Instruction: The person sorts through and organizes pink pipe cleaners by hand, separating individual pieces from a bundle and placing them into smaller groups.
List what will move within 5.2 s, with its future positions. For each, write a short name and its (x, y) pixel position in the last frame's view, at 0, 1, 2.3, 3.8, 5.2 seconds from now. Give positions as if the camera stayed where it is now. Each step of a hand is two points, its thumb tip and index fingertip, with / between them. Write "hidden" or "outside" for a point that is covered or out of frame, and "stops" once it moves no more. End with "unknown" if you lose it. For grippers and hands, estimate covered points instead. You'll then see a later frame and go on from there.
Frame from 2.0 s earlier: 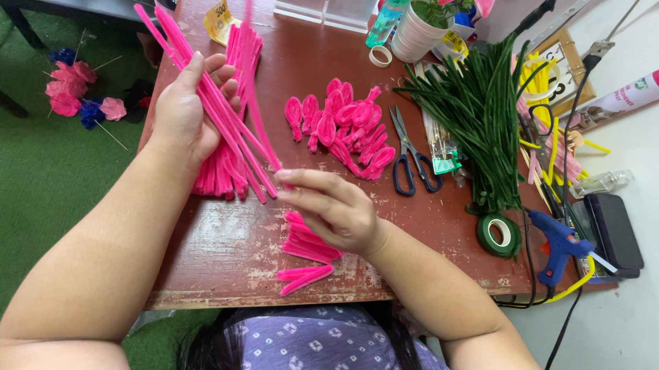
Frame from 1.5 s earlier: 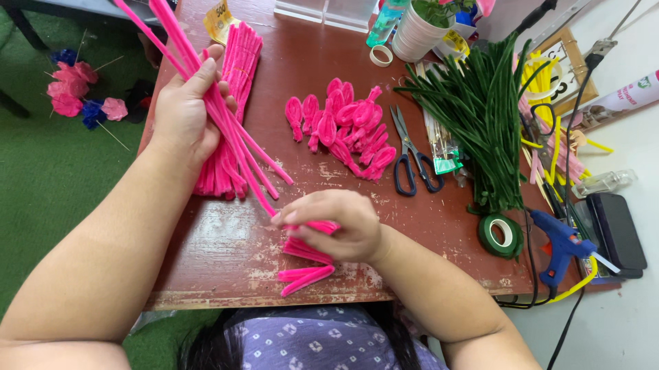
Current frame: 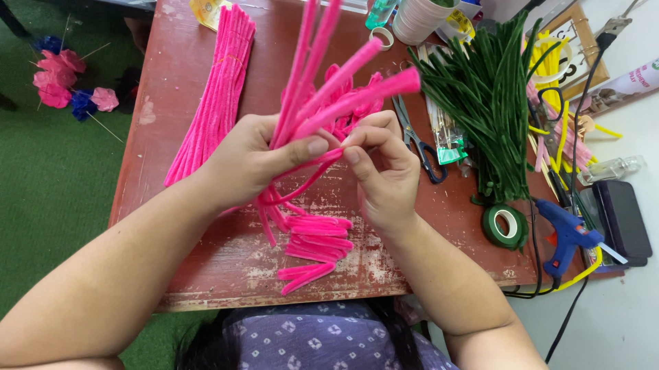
bunch of long pink pipe cleaners: (286, 139) (285, 155) (282, 144) (247, 108) (282, 140)
pink pipe cleaner: (304, 185) (372, 159) (411, 168) (384, 156) (366, 168)
left hand: (322, 146)/(338, 143) (318, 190)/(330, 189) (323, 174)/(327, 171) (295, 116)/(293, 106) (324, 145)/(331, 136)
right hand: (348, 148)/(348, 147) (437, 129)/(428, 130) (409, 150)/(420, 135) (348, 135)/(351, 127) (343, 144)/(345, 145)

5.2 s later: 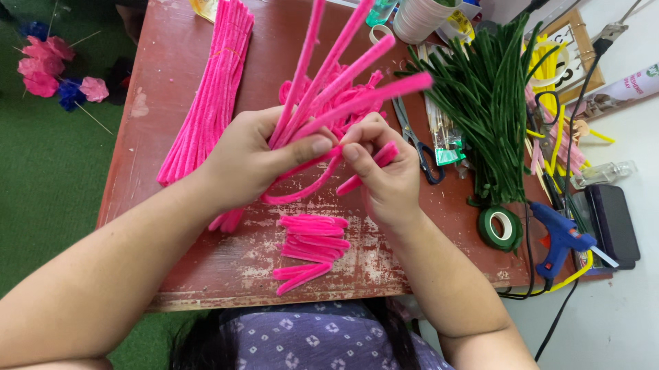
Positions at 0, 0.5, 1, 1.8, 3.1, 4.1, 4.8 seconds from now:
bunch of long pink pipe cleaners: (283, 139) (288, 158) (293, 165) (286, 159) (237, 100) (234, 100) (278, 132)
pink pipe cleaner: (369, 170) (369, 175) (411, 157) (413, 154) hidden hidden hidden
pink pipe cleaner: (293, 195) (303, 199) (345, 175) (381, 151) hidden hidden hidden
pink pipe cleaner: hidden hidden hidden hidden (357, 92) (293, 188) (293, 218)
bunch of folded pink pipe cleaners: hidden hidden hidden hidden (439, 145) (399, 158) (370, 172)
left hand: (326, 145)/(333, 136) (326, 188)/(337, 184) (323, 194)/(337, 198) (326, 196)/(327, 196) (285, 100)/(286, 97) (286, 113)/(284, 106) (330, 157)/(323, 136)
right hand: (346, 145)/(347, 146) (357, 160)/(351, 155) (411, 132)/(407, 131) (444, 116)/(437, 117) (477, 90)/(468, 89) (360, 130)/(367, 125) (326, 150)/(332, 146)

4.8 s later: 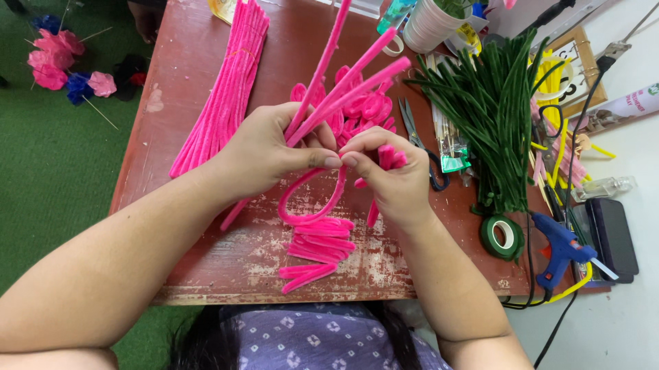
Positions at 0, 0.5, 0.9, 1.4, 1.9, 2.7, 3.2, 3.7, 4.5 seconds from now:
bunch of long pink pipe cleaners: (293, 134) (308, 163) (315, 180) (315, 174) (315, 179) (313, 166) (315, 153) (291, 133) (198, 80)
pink pipe cleaner: (304, 218) (309, 222) (364, 196) (324, 219) (365, 196) (400, 160) hidden hidden hidden
pink pipe cleaner: hidden hidden hidden hidden hidden hidden (362, 146) (371, 135) (318, 112)
bunch of folded pink pipe cleaners: (381, 177) (389, 188) (411, 190) (398, 192) (431, 184) (431, 163) (419, 163) (450, 150) (435, 156)
left hand: (343, 160)/(337, 139) (347, 199)/(355, 187) (352, 224)/(361, 208) (353, 217)/(363, 203) (348, 226)/(356, 216) (351, 202)/(349, 196) (350, 163)/(352, 188) (328, 155)/(324, 161) (224, 36)/(225, 34)
right hand: (339, 153)/(344, 149) (360, 167)/(364, 161) (417, 161)/(405, 163) (369, 179)/(373, 170) (436, 158)/(435, 155) (475, 119)/(459, 115) (424, 133)/(417, 127) (484, 112)/(485, 105) (442, 132)/(439, 129)

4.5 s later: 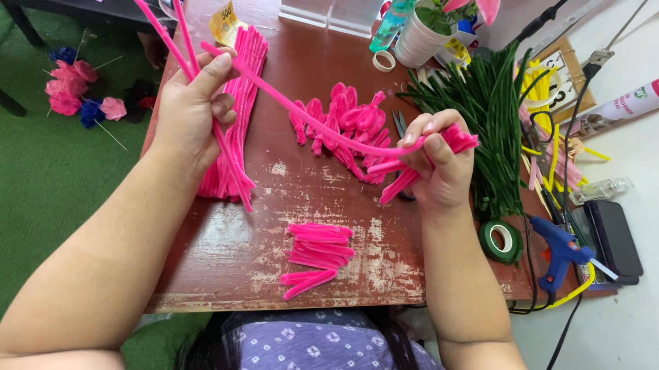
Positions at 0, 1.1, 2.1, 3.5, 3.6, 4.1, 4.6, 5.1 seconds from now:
bunch of long pink pipe cleaners: (204, 98) (297, 148) (304, 173) (305, 160) (305, 160) (278, 123) (224, 87) (232, 91)
pink pipe cleaner: (314, 123) (307, 207) (328, 196) hidden hidden hidden hidden hidden
pink pipe cleaner: hidden hidden hidden (349, 145) (348, 146) (364, 128) (367, 123) (295, 202)
bunch of folded pink pipe cleaners: (425, 160) (379, 172) (388, 178) (411, 157) (410, 160) (447, 153) (481, 183) (404, 187)
left hand: (227, 58)/(228, 56) (330, 168)/(334, 159) (342, 203)/(348, 203) (335, 182)/(338, 197) (334, 181)/(337, 198) (315, 147)/(318, 147) (268, 89)/(269, 82) (281, 86)/(279, 76)
right hand: (430, 137)/(427, 135) (343, 154)/(347, 149) (371, 160)/(368, 158) (453, 115)/(432, 104) (433, 126)/(417, 108) (472, 114)/(475, 110) (509, 154)/(511, 171) (349, 193)/(350, 185)

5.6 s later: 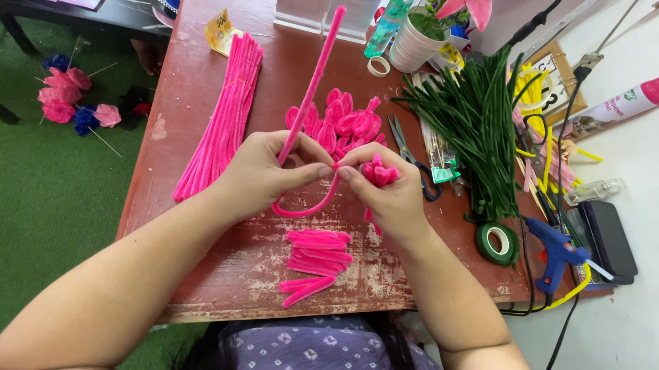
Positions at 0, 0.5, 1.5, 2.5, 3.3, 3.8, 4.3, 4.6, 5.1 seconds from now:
bunch of long pink pipe cleaners: (293, 134) (293, 134) (323, 164) (329, 164) (327, 171) (319, 164) hidden hidden hidden
pink pipe cleaner: (304, 212) (308, 212) (324, 226) (345, 210) (392, 197) (401, 181) hidden hidden hidden
pink pipe cleaner: hidden hidden hidden hidden hidden hidden (345, 179) (369, 139) (339, 126)
bunch of folded pink pipe cleaners: (376, 185) (374, 186) (403, 185) (402, 195) (444, 184) (422, 186) (400, 181) (440, 163) (425, 166)
left hand: (333, 172)/(334, 158) (336, 174)/(332, 156) (340, 221)/(350, 208) (339, 226)/(347, 218) (328, 228)/(336, 220) (336, 206)/(338, 203) (344, 193)/(338, 224) (311, 158)/(314, 152) (240, 84)/(243, 66)
right hand: (337, 169)/(338, 165) (337, 169)/(338, 167) (396, 175)/(390, 173) (378, 196)/(374, 191) (459, 175)/(448, 173) (464, 147)/(450, 146) (410, 142)/(395, 139) (469, 121)/(462, 108) (444, 124)/(432, 121)

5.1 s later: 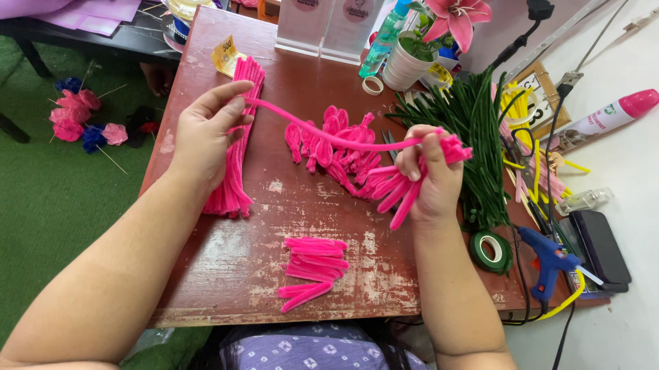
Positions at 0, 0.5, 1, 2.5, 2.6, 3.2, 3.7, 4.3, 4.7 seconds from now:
pink pipe cleaner: (335, 139) (313, 173) (310, 231) (311, 209) (305, 213) (297, 215) (319, 205) (353, 188) (363, 181)
bunch of folded pink pipe cleaners: (415, 175) (405, 174) (375, 188) (356, 199) (357, 199) (362, 200) (374, 194) (390, 186) (399, 181)
left hand: (244, 101)/(247, 85) (250, 104)/(246, 95) (304, 149)/(306, 137) (336, 186)/(343, 181) (337, 190)/(344, 190) (333, 199)/(336, 213) (331, 204)/(337, 213) (327, 207)/(329, 225) (325, 204)/(325, 226)
right hand: (431, 136)/(420, 133) (400, 136)/(388, 137) (350, 162)/(350, 156) (345, 176)/(344, 177) (344, 179)/(344, 180) (347, 187)/(343, 190) (364, 184)/(362, 185) (396, 171)/(393, 175) (412, 160)/(408, 163)

